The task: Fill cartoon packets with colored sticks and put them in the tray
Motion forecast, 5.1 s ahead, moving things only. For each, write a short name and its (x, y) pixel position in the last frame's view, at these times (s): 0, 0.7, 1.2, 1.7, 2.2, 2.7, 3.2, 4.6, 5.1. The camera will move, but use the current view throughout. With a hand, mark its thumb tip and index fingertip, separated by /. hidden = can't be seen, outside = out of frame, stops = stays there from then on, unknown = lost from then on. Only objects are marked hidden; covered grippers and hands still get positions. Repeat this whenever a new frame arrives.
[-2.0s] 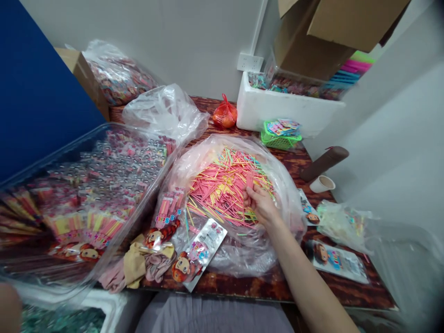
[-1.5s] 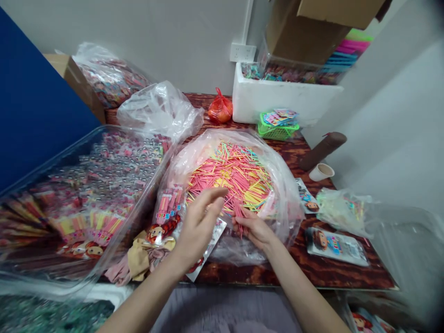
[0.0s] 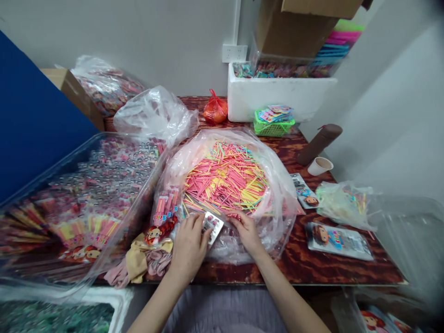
cartoon girl packet: (203, 240) (201, 243) (192, 240) (181, 241) (191, 244) (208, 236) (202, 237) (183, 245) (162, 219)
bunch of pink sticks: (236, 217) (237, 218) (234, 216) (232, 214) (235, 216) (232, 191) (222, 195) (178, 228) (158, 204)
left hand: (211, 227)/(209, 214) (199, 227)/(202, 229) (193, 220)/(196, 222) (185, 220)/(190, 221) (196, 226)/(201, 225) (215, 220)/(218, 220) (213, 223)/(215, 225) (190, 224)/(192, 218) (161, 203)/(163, 204)
right hand: (231, 218)/(226, 215) (233, 218)/(229, 215) (232, 217)/(228, 215) (231, 216)/(228, 213) (234, 218)/(230, 215) (237, 188)/(237, 187) (231, 191)/(230, 191) (190, 225)/(182, 219) (227, 204)/(227, 204)

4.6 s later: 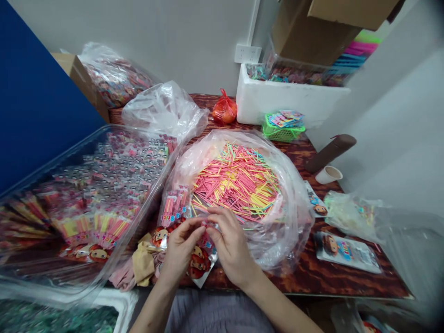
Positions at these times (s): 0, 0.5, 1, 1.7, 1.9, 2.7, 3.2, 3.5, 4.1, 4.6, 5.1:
cartoon girl packet: (201, 252) (177, 222) (178, 223) (175, 226) stops
bunch of pink sticks: (206, 237) (178, 207) (178, 208) (176, 214) stops
bunch of pink and blue sticks: hidden hidden hidden hidden hidden (249, 218) (245, 220) (247, 225) (249, 232) (248, 226) (248, 221)
left hand: (205, 229)/(205, 222) (172, 204)/(174, 205) (172, 203)/(171, 203) (172, 204)/(171, 203) (173, 204)/(171, 201) (229, 209)/(228, 200) (240, 206)/(244, 205) (238, 198)/(240, 193) (241, 197)/(244, 198) (249, 199)/(252, 197) (254, 225)/(258, 208)
right hand: (208, 231)/(200, 224) (238, 208)/(237, 208) (243, 212)/(246, 204) (241, 209)/(240, 206) (244, 206)/(243, 207) (245, 215)/(243, 213) (244, 211)/(239, 211) (242, 215)/(240, 217) (244, 216)/(240, 218) (235, 220)/(236, 219) (244, 219)/(237, 214)

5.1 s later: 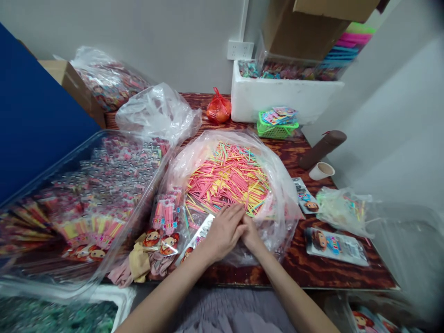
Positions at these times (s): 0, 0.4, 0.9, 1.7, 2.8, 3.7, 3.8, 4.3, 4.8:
cartoon girl packet: (197, 242) (205, 242) (204, 242) (198, 244) (188, 252) (189, 260) (188, 269) (193, 260) (172, 222)
bunch of pink and blue sticks: (238, 220) (238, 217) (234, 218) (239, 203) (194, 237) (195, 254) (197, 258) (197, 251) (173, 203)
left hand: (243, 224)/(247, 208) (208, 233)/(204, 223) (202, 228)/(202, 234) (206, 222)/(211, 222) (188, 234)/(190, 230) (193, 241)/(195, 239) (196, 244)/(199, 243) (195, 238)/(195, 240) (165, 205)/(161, 198)
right hand: (234, 218)/(228, 213) (234, 218)/(229, 220) (231, 219)/(226, 221) (234, 200)/(230, 200) (195, 232)/(188, 222) (203, 232)/(200, 227) (205, 238)/(203, 234) (210, 241)/(203, 241) (215, 211)/(215, 210)

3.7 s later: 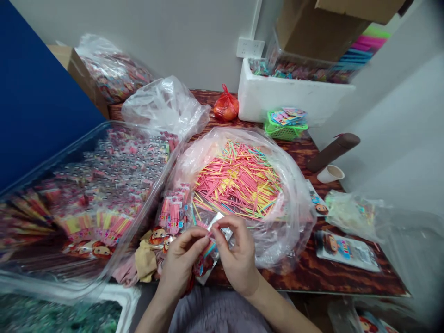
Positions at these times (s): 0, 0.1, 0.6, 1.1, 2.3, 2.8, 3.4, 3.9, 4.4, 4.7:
cartoon girl packet: (204, 260) (202, 270) (206, 259) (180, 220) (180, 221) (175, 228) stops
cartoon girl packet: hidden hidden hidden (209, 250) (209, 250) (209, 250) (219, 241) (215, 243) (213, 240) (209, 239)
bunch of pink and blue sticks: (209, 253) (210, 258) (210, 250) (181, 200) (181, 200) (176, 215) stops
bunch of yellow and pink sticks: hidden hidden hidden hidden hidden (244, 209) (248, 220) (245, 219) (253, 211) (249, 216)
left hand: (207, 240)/(207, 237) (209, 243)/(212, 242) (208, 236)/(208, 239) (173, 201)/(169, 193) (178, 203)/(171, 192) (241, 210)/(240, 189) (219, 224)/(221, 215) (212, 226)/(212, 227) (208, 222)/(212, 214) (205, 216)/(202, 218)
right hand: (219, 231)/(217, 225) (221, 237)/(219, 233) (226, 241)/(218, 240) (224, 210)/(223, 208) (230, 200)/(235, 206) (242, 211)/(238, 209) (245, 221)/(240, 222) (251, 223)/(246, 226) (249, 203)/(249, 203) (244, 216)/(241, 218)

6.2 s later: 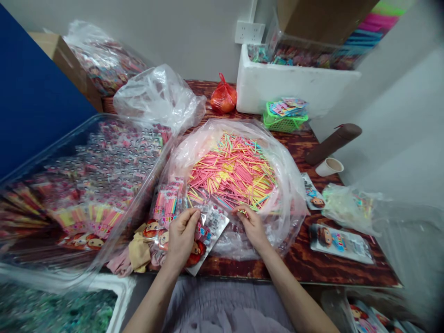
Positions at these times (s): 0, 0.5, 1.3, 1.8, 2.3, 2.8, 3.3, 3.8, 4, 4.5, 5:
cartoon girl packet: (198, 234) (197, 235) (204, 236) (205, 238) (202, 242) (203, 239) (196, 241) (178, 242) (168, 225) (170, 220) (166, 218)
bunch of yellow and pink sticks: (243, 212) (248, 201) (237, 190) (224, 197) (224, 196) (225, 199) (205, 225) (181, 229) (168, 210) (169, 201) (166, 204)
left hand: (201, 214)/(203, 216) (198, 216)/(202, 217) (209, 218)/(214, 220) (212, 221)/(217, 225) (211, 224)/(214, 227) (209, 219)/(212, 219) (201, 220)/(204, 212) (178, 218)/(176, 214) (164, 201)/(162, 202) (167, 198)/(154, 186) (169, 207)/(164, 192)
right hand: (238, 212)/(234, 214) (247, 200)/(246, 206) (232, 184)/(230, 183) (217, 190)/(216, 197) (218, 188)/(217, 193) (218, 194)/(210, 201) (212, 214)/(204, 215) (231, 207)/(225, 201) (253, 196)/(252, 196) (241, 181)/(241, 179) (244, 179)/(242, 178)

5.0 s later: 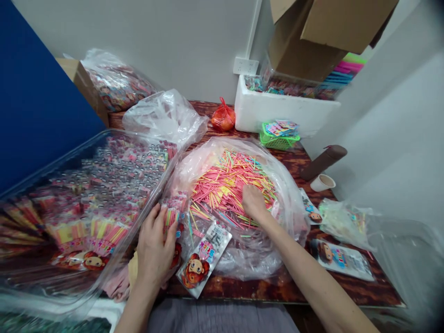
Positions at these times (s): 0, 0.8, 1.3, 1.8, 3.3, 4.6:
cartoon girl packet: (205, 259) (205, 259) (205, 259) (213, 250) stops
bunch of pink sticks: hidden hidden (245, 223) (243, 231) (250, 219) (250, 205)
left hand: (175, 222)/(170, 206) (219, 220)/(219, 207) (246, 229)/(248, 207) (212, 239)/(208, 227) (205, 233)/(209, 232) (206, 230)/(211, 229)
right hand: (245, 193)/(243, 192) (252, 196)/(253, 200) (240, 225)/(234, 221) (241, 231)/(236, 233) (246, 220)/(243, 220) (249, 199)/(248, 201)

